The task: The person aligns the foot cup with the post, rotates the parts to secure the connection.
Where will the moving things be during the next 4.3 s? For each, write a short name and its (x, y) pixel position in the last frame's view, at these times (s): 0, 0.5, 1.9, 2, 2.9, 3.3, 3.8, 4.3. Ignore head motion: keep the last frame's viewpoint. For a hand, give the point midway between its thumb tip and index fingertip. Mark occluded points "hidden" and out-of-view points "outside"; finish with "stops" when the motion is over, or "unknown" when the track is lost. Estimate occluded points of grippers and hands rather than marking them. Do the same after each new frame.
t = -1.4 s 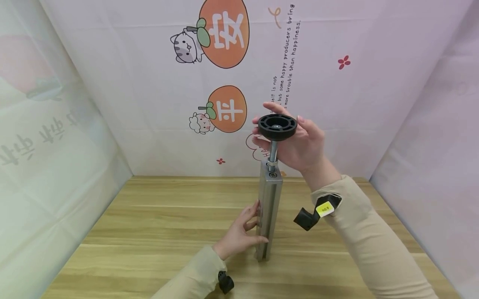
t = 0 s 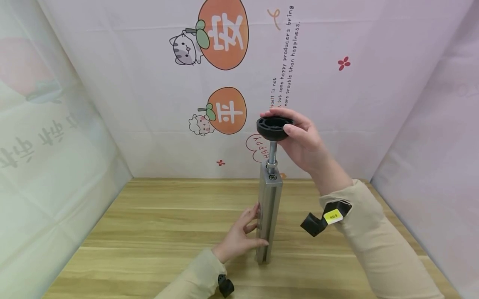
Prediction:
right hand: (281, 119) (274, 129) (264, 125) (271, 122) (282, 118) (282, 119) (283, 119) (285, 123)

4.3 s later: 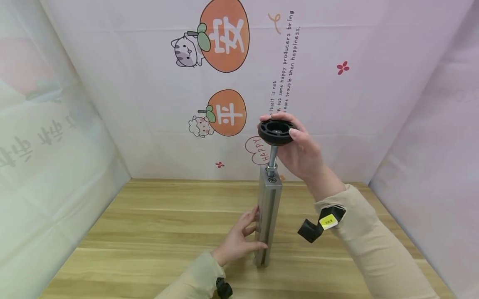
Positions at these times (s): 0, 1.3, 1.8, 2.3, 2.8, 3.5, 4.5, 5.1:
right hand: (285, 125) (272, 129) (273, 124) (286, 119) (288, 117) (289, 122) (288, 126) (274, 135)

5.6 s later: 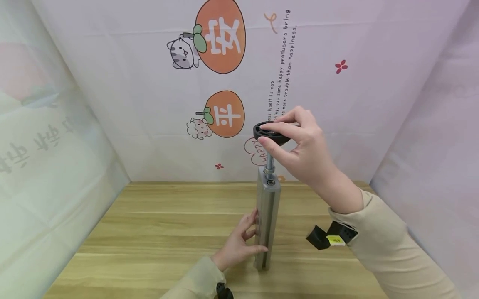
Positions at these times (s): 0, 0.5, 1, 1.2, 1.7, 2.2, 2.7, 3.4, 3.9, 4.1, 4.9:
right hand: (267, 137) (265, 135) (284, 126) (284, 124) (278, 117) (283, 124) (280, 128) (274, 132) (270, 134) (268, 134) (261, 133)

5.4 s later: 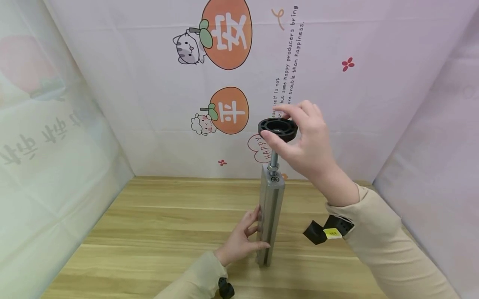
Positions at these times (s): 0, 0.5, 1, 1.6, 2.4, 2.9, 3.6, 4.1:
right hand: (273, 122) (281, 120) (289, 123) (292, 123) (293, 126) (290, 127) (280, 133) (272, 131)

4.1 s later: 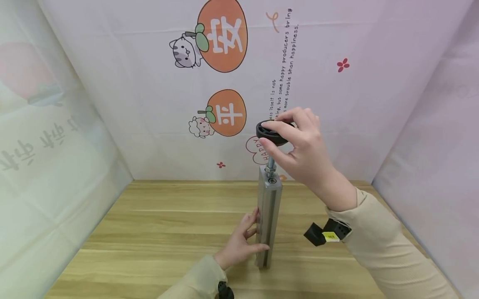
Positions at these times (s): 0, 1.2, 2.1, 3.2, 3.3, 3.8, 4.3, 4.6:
right hand: (266, 133) (284, 117) (283, 123) (280, 126) (279, 124) (277, 128) (271, 134) (269, 133)

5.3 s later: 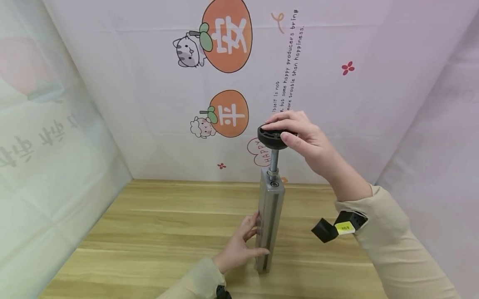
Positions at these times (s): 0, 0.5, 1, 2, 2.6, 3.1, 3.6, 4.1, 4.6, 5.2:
right hand: (278, 134) (274, 132) (290, 118) (287, 122) (290, 119) (294, 125) (291, 130) (284, 136) (276, 137) (269, 135)

